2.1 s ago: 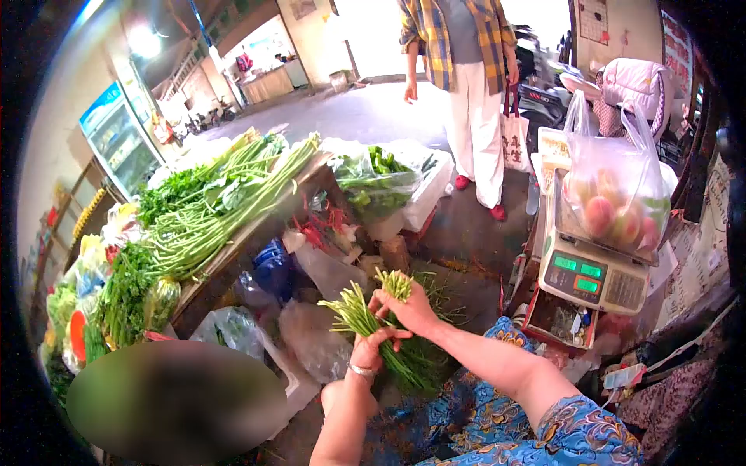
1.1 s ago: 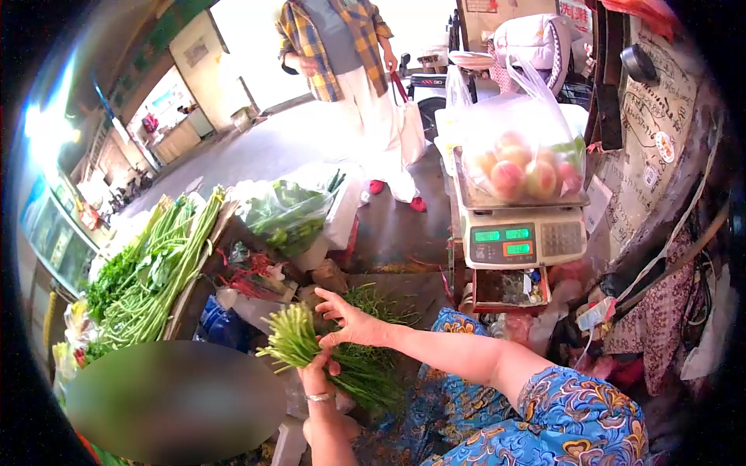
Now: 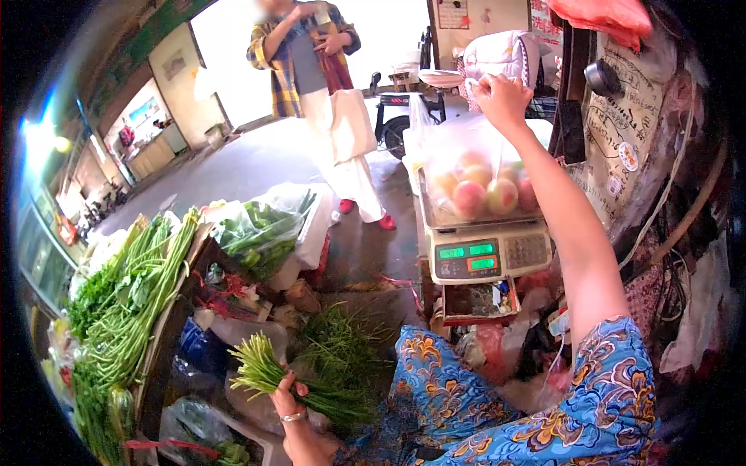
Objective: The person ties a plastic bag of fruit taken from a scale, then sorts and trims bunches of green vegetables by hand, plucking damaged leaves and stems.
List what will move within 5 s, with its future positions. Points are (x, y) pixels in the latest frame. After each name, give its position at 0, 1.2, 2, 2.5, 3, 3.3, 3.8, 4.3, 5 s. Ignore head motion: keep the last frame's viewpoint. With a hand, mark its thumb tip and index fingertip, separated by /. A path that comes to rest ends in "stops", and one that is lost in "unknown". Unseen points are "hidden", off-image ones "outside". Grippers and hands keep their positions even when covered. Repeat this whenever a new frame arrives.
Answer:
clear plastic bag of peaches: (484, 172) (477, 170) (373, 445) outside (375, 461) (381, 450) (375, 449) (378, 444) (384, 427)
bunch of green vegetable stems: (286, 382) (231, 383) (216, 461) outside outside outside outside outside outside
left hand: (290, 376)/(284, 365) (251, 379)/(243, 377) (236, 458)/(230, 459) outside outside outside outside outside outside
right hand: (474, 89)/(481, 85) (471, 84)/(468, 91) outside outside outside outside outside outside outside/(300, 461)

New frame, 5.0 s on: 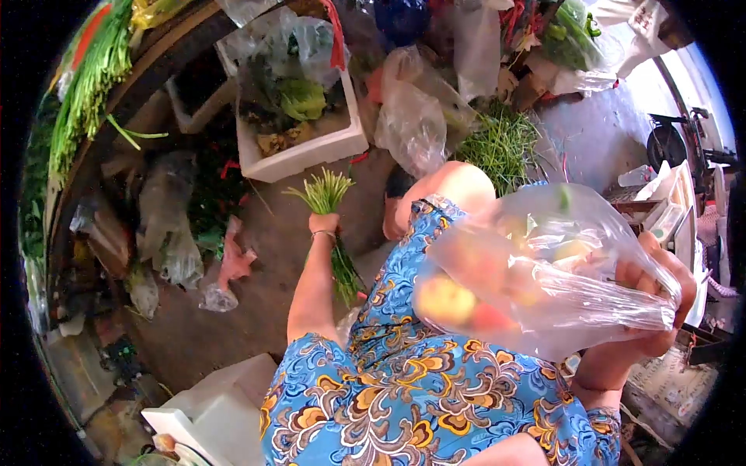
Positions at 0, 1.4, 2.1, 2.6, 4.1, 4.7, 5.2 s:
clear plastic bag of peaches: (536, 274) (573, 343) (595, 306) (592, 324) (651, 376) (658, 390) (632, 376)
bunch of green vegetable stems: (329, 216) (338, 185) (396, 122) (353, 139) (407, 167) (459, 223) (567, 324)
small bundle of green stems: (346, 274) (351, 242) (351, 242) (351, 242) (351, 242) hidden hidden
left hand: (334, 218)/(332, 215) (368, 199)/(360, 195) (411, 140)/(405, 141) (382, 160)/(373, 155) (436, 194)/(427, 181) (478, 230)/(475, 215) (581, 339)/(577, 304)
right hand: (675, 328)/(646, 288) (642, 367)/(644, 352) (636, 401)/(630, 388) (649, 396)/(636, 372) (645, 397)/(651, 382) (661, 387)/(669, 375) (663, 338)/(670, 328)

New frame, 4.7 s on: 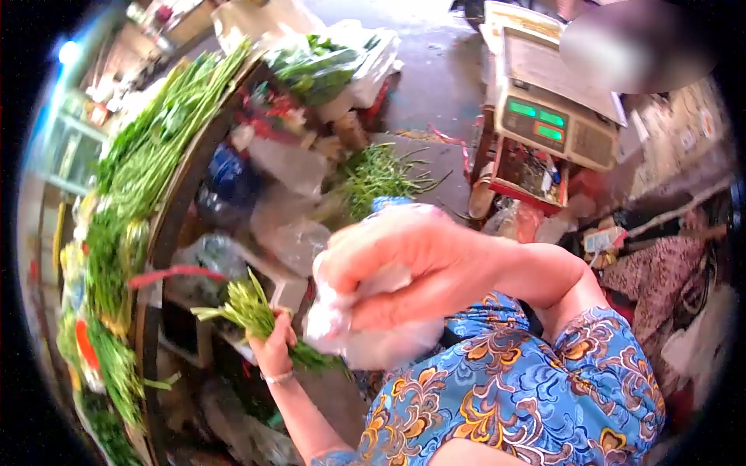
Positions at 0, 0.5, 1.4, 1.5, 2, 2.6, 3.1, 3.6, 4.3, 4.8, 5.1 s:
clear plastic bag of peaches: (379, 329) (318, 343) (340, 386) (334, 377) (347, 398) (350, 363) (354, 345) (360, 348) (359, 319) (361, 327) (362, 317)
bunch of green vegetable stems: (266, 320) (235, 349) (264, 377) (257, 377) (263, 367) (257, 358) (261, 355) (279, 365) (280, 377) stops
left hand: (282, 312)/(275, 308) (275, 345)/(266, 329) (318, 399)/(316, 367) (309, 392)/(307, 369) (319, 390)/(307, 340) (303, 372)/(300, 347) (301, 358)/(294, 341) (321, 350)/(310, 339) (320, 354)/(307, 347) (319, 351)/(306, 343) (320, 358)/(308, 344)
right hand: (353, 331)/(348, 313) (310, 295)/(303, 284) (290, 362)/(280, 350) (306, 353)/(300, 334) (325, 386)/(308, 385) (316, 336)/(311, 320) (360, 323)/(343, 319) (335, 317)/(319, 310) (376, 256)/(372, 254) (361, 295)/(358, 288) (415, 245)/(406, 243)

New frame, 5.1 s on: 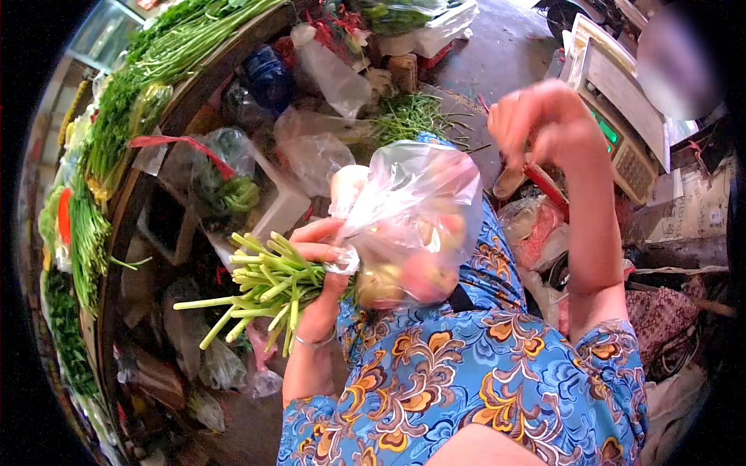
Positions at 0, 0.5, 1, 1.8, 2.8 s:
clear plastic bag of peaches: (414, 231) (411, 248) (409, 245) (414, 235) (469, 186)
bunch of green vegetable stems: (283, 283) (289, 288) (311, 317) (325, 316) (281, 258)
left hand: (346, 268)/(331, 249) (362, 268)/(344, 253) (371, 286)/(358, 278) (364, 345)/(363, 327) (337, 312)/(349, 243)
right hand: (527, 154)/(513, 152) (360, 199)/(342, 183) (374, 173)/(369, 171) (441, 120)/(436, 117) (394, 287)/(371, 229)

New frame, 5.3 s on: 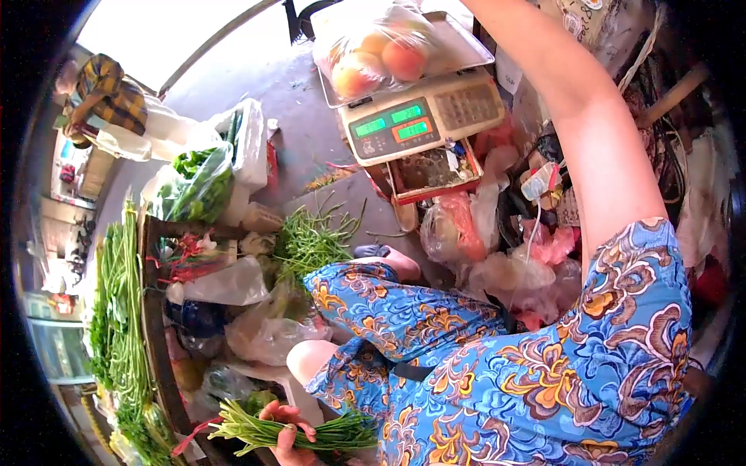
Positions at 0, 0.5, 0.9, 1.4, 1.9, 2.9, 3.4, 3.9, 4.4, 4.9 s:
clear plastic bag of peaches: hidden hidden hidden (367, 72) (375, 147) (223, 260) (286, 230) (308, 226) (313, 225) (207, 306)
bunch of green vegetable stems: hidden hidden hidden (286, 445) (248, 451) (220, 345) (218, 345) (220, 340) stops

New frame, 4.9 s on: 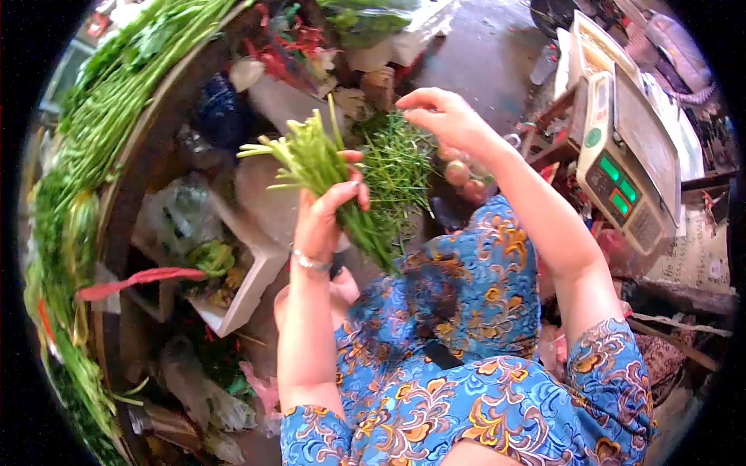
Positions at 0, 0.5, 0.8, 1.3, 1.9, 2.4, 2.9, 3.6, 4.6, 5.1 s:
bunch of green vegetable stems: (329, 181) (320, 196) (323, 191) (326, 192) (306, 200) (317, 201) (337, 199) (319, 196) (316, 196) (288, 207)
a few thin green stalks: hidden hidden hidden hidden hidden hidden (362, 153) (383, 130) (405, 204) (436, 161)
left hand: (355, 183)/(358, 157) (336, 191)/(343, 170) (343, 183)/(345, 172) (347, 183)/(345, 170) (331, 193)/(324, 180) (339, 196)/(336, 183) (359, 196)/(358, 180) (342, 190)/(336, 177) (341, 190)/(335, 178) (314, 192)/(308, 190)
right hand: (412, 118)/(408, 108) (338, 156)/(333, 160) (368, 118)/(355, 128) (377, 128)/(368, 134) (404, 102)/(394, 88) (371, 137)/(357, 134) (346, 169)/(342, 166) (360, 141)/(360, 145) (352, 150)/(357, 155) (404, 98)/(404, 98)

